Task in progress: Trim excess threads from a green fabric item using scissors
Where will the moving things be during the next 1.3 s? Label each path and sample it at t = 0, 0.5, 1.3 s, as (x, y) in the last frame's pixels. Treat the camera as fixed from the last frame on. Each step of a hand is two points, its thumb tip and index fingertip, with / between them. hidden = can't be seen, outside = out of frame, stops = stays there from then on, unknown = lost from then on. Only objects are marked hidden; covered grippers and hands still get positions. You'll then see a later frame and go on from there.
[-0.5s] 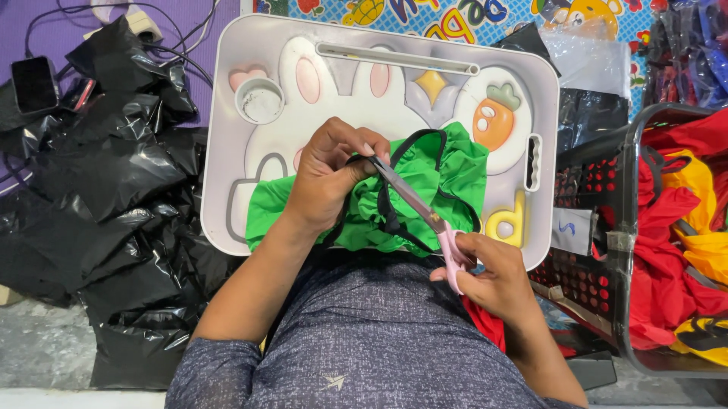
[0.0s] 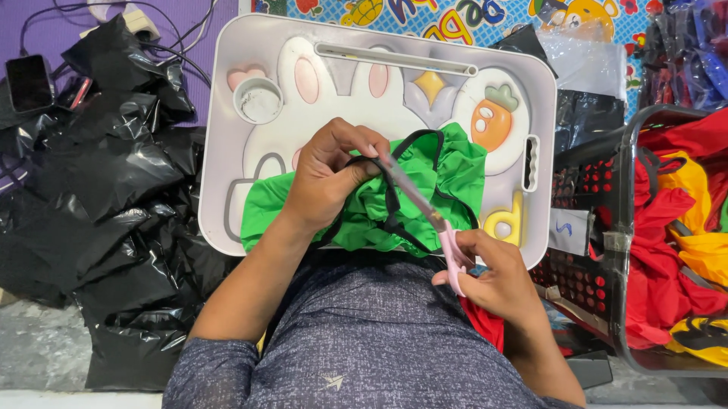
right hand: (434, 272)/(449, 248) (428, 282)/(443, 249) (431, 290)/(442, 259)

